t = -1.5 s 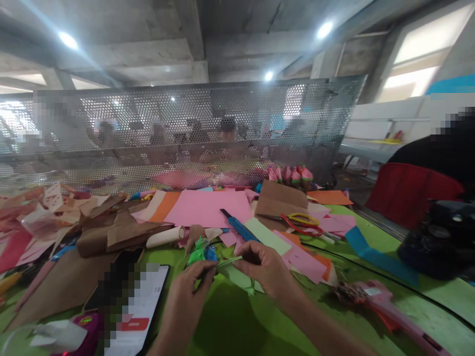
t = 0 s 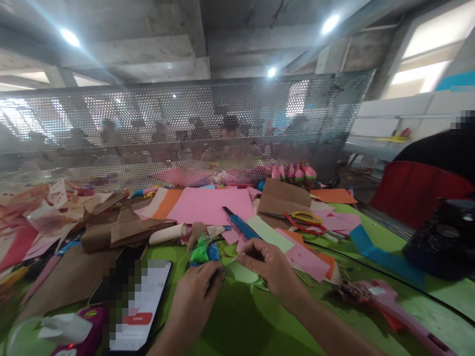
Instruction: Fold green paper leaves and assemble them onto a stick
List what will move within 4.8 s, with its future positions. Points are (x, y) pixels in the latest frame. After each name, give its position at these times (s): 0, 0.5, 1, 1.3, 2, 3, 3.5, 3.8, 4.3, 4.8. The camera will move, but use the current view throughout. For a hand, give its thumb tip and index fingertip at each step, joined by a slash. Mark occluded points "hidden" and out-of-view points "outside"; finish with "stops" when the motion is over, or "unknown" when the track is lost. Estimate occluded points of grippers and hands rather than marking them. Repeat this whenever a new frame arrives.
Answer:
folded green paper leaf: (237, 270) (236, 272) (235, 271) (234, 269) (235, 271) (231, 282) (233, 293) (234, 299) (236, 310) (231, 294)
stack of folded green paper leaves: (245, 275) (245, 276) (244, 274) (244, 272) (247, 275) (243, 287) (248, 294) (252, 299) (258, 307) (263, 283)
left hand: (222, 273)/(226, 275) (222, 271)/(223, 289) (219, 266)/(218, 281) (214, 260)/(217, 275) (224, 270)/(227, 268) (224, 269)/(221, 268) unknown
right hand: (237, 255)/(243, 260) (235, 259)/(240, 260) (237, 257)/(243, 260) (238, 254)/(243, 257) (235, 255)/(240, 259) (236, 254)/(234, 263) (159, 311)/(142, 318) (162, 299)/(149, 302) (255, 271)/(253, 277) (267, 272)/(270, 276)

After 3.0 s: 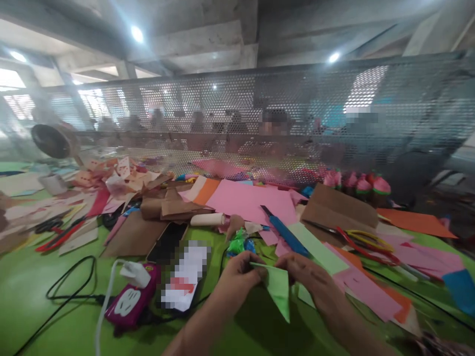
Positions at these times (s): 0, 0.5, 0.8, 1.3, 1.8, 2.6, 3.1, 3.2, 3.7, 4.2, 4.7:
pink hot glue gun: outside outside outside outside outside outside outside outside outside (322, 286) (311, 289)
folded green paper leaf: (277, 288) (278, 299) (279, 306) (280, 317) (274, 299) (281, 303) (271, 291) (270, 291) (270, 276) (267, 275) (268, 283)
stack of folded green paper leaves: (282, 295) (288, 304) (292, 310) (298, 321) (305, 299) (296, 302) stops
right hand: (285, 261)/(280, 269) (205, 290)/(191, 290) (207, 280)/(197, 279) (310, 286)/(303, 291) (320, 290)/(323, 296) (324, 300)/(319, 300) outside outside outside/(458, 321) (312, 298)/(301, 290) (301, 305)/(285, 273)

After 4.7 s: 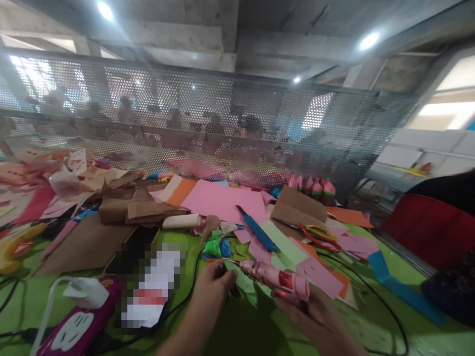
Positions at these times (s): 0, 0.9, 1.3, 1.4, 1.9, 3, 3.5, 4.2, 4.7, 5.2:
pink hot glue gun: (281, 280) (281, 278) (282, 277) (283, 277) (283, 277) (287, 276) (289, 274) stops
folded green paper leaf: (243, 280) (246, 279) (246, 279) (246, 280) (245, 279) (244, 276) (241, 271) (239, 267) (241, 267) (242, 271)
left hand: (239, 272)/(234, 282) (235, 271)/(238, 284) (233, 270)/(237, 283) (233, 270)/(237, 284) (233, 270)/(236, 285) (234, 267)/(234, 284) stops
right hand: (273, 296)/(259, 268) (277, 291)/(263, 262) (279, 291)/(266, 264) (278, 292)/(266, 264) (278, 292)/(262, 266) (284, 292)/(273, 282) (286, 290)/(277, 287) (290, 287)/(283, 280) (292, 288)/(286, 287) (290, 289)/(287, 294)

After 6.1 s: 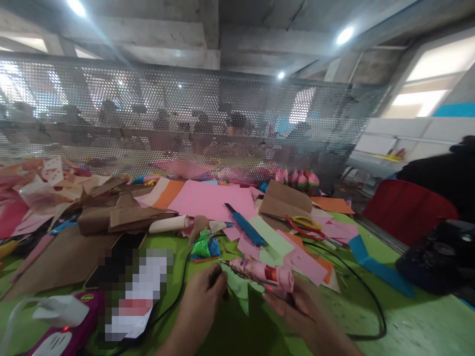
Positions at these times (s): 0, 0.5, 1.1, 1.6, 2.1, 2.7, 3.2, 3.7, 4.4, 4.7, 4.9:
pink hot glue gun: (266, 275) (265, 274) (267, 274) (266, 274) (267, 274) (266, 274) (269, 271) (277, 265) (278, 262) (337, 277) (377, 288)
folded green paper leaf: (236, 282) (236, 282) (237, 282) (236, 283) (235, 283) (233, 281) (231, 274) (226, 264) (224, 260) (219, 257) (221, 260)
left hand: (227, 272)/(226, 288) (225, 275)/(222, 289) (227, 276)/(221, 290) (227, 277)/(221, 290) (225, 275)/(221, 290) (222, 270)/(221, 286) (220, 265)/(220, 283) (217, 261)/(216, 277) (220, 257)/(215, 275) (217, 259)/(215, 272) (220, 263)/(215, 268)
right hand: (264, 291)/(251, 264) (263, 288)/(249, 265) (263, 292)/(247, 261) (264, 290)/(248, 260) (265, 292)/(248, 270) (264, 294)/(251, 264) (266, 289)/(252, 262) (272, 279)/(271, 284) (276, 279)/(274, 283) unknown

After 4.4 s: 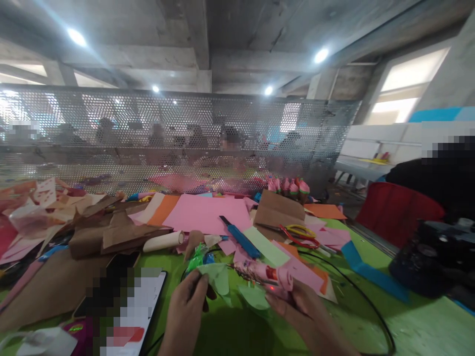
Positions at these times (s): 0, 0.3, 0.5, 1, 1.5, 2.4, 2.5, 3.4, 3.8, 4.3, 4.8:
pink hot glue gun: (267, 276) (323, 287) (360, 294) (356, 297) (372, 311) stops
folded green paper leaf: (217, 277) (212, 274) (215, 277) (219, 276) (222, 276) (228, 285) (228, 285) (230, 286) stops
stack of folded green paper leaves: (253, 296) (253, 296) (253, 296) (253, 296) (256, 306) (244, 299) (245, 299) (245, 300) (245, 300) (246, 304) (247, 305)
left hand: (213, 274)/(209, 293) (210, 276)/(209, 290) (213, 280)/(209, 286) (217, 281)/(214, 290) (218, 277)/(218, 293) (225, 289)/(227, 302) (225, 288)/(229, 300) (229, 288)/(229, 301) (228, 290)/(230, 301) (227, 293)/(232, 297) (230, 294)/(233, 286)

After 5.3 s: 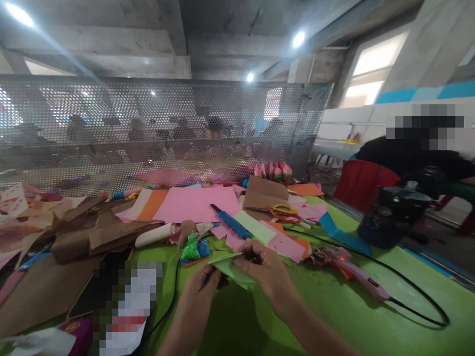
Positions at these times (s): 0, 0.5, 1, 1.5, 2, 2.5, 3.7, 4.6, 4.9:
folded green paper leaf: (227, 265) (225, 264) (232, 274) (233, 278) (236, 274) (237, 274) (236, 278) (239, 284) (238, 283)
stack of folded green paper leaves: (240, 277) (233, 271) (239, 284) (238, 289) (244, 284) (246, 283) (245, 289) (245, 296) (244, 295)
left hand: (225, 268)/(229, 271) (222, 267)/(222, 259) (220, 266)/(221, 265) (220, 266)/(220, 266) (219, 265)/(216, 262) (218, 265)/(218, 263) (221, 266)/(221, 266) (224, 269)/(224, 272) (224, 269)/(225, 271)
right hand: (234, 260)/(237, 257) (233, 262)/(236, 259) (231, 266)/(235, 263) (230, 266)/(232, 263) (236, 259)/(238, 260) (238, 258)/(240, 259) (235, 262)/(237, 264) (231, 269)/(235, 272) (232, 269)/(235, 270)

